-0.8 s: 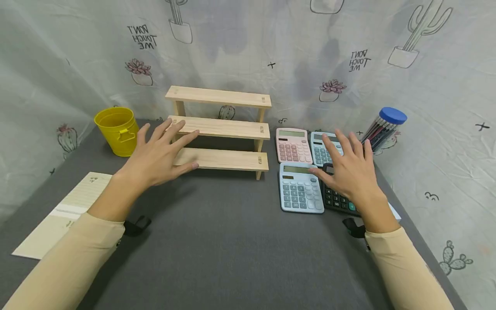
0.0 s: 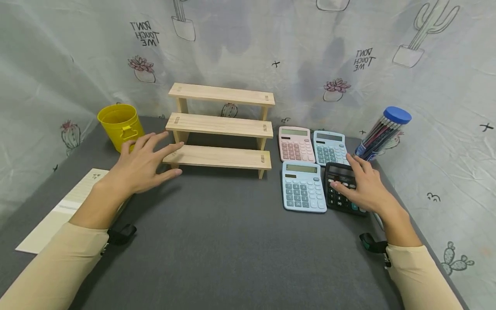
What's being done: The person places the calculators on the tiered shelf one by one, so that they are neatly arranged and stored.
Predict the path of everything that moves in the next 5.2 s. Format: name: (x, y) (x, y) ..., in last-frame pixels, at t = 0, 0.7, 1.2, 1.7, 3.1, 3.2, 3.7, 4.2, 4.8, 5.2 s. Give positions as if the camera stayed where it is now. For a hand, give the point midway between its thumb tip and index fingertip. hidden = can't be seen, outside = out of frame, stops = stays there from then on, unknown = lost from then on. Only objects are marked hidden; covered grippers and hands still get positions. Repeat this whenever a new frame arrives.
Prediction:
black calculator: (345, 189) (345, 189) (345, 189) (344, 187) (343, 179) (344, 177) (330, 167) (312, 155) (281, 130) (265, 118)
left hand: (178, 157) (175, 162) (169, 155) (169, 150) stops
right hand: (339, 169) (338, 177) (335, 182) (338, 181) (343, 176) (345, 175) (332, 168) (314, 154) (283, 128) (265, 117)

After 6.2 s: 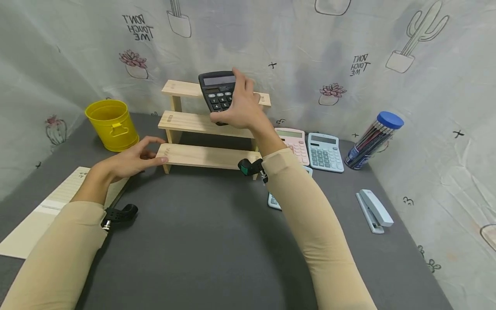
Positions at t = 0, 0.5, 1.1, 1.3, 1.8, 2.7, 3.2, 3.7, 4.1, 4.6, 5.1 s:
black calculator: (221, 96) (208, 88) (204, 86) (204, 85) (203, 84) (199, 83) stops
right hand: (219, 89) (202, 82) (195, 81) (195, 83) (195, 85) (189, 84) (188, 83) (189, 82) (210, 90) (239, 107) (264, 132)

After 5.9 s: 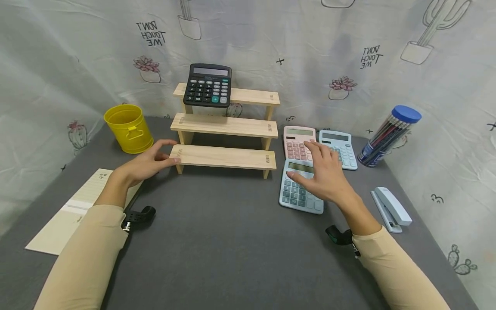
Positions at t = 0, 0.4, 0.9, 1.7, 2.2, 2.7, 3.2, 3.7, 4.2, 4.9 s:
light blue calculator: (301, 186) (301, 186) (301, 185) (303, 185) (307, 187) (312, 168) (309, 149) (297, 132) (281, 113) (263, 92)
right hand: (296, 158) (294, 166) (289, 172) (293, 180) (302, 185) (311, 167) (308, 149) (295, 132) (279, 113) (261, 92)

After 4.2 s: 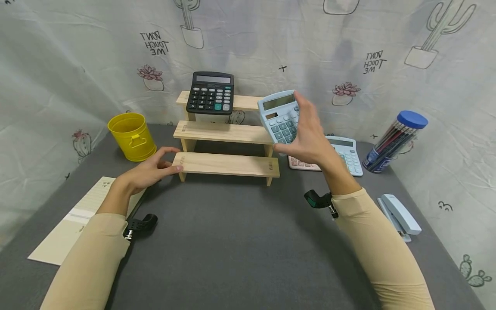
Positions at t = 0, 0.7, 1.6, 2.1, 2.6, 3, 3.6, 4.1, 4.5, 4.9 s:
light blue calculator: (284, 120) (267, 99) (256, 97) stops
right hand: (282, 119) (263, 98) (249, 91) (251, 88) (251, 92) (251, 93) (251, 92) (259, 93) (276, 100) (291, 109)

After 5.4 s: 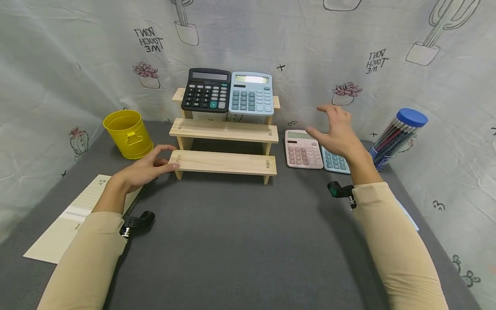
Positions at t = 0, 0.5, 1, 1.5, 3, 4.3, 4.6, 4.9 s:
light blue calculator: (336, 160) (336, 160) (336, 160) (336, 153) (342, 153) (316, 157) (302, 157) (284, 159)
right hand: (312, 117) (325, 135) (329, 142) (331, 149) (341, 148) (314, 155) (300, 156) (284, 158)

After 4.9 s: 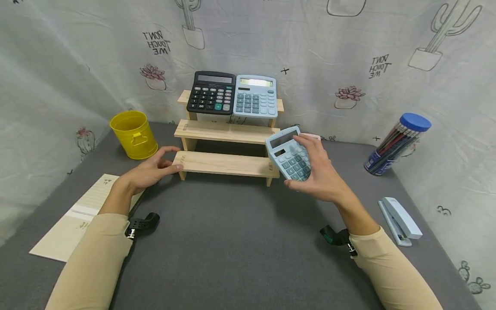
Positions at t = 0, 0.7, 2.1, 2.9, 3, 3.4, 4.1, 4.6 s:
light blue calculator: (291, 158) (259, 154) (224, 139) (213, 132) (210, 130) (205, 127) (202, 123) (202, 123)
right hand: (288, 160) (256, 157) (219, 140) (211, 138) (207, 137) (203, 134) stops

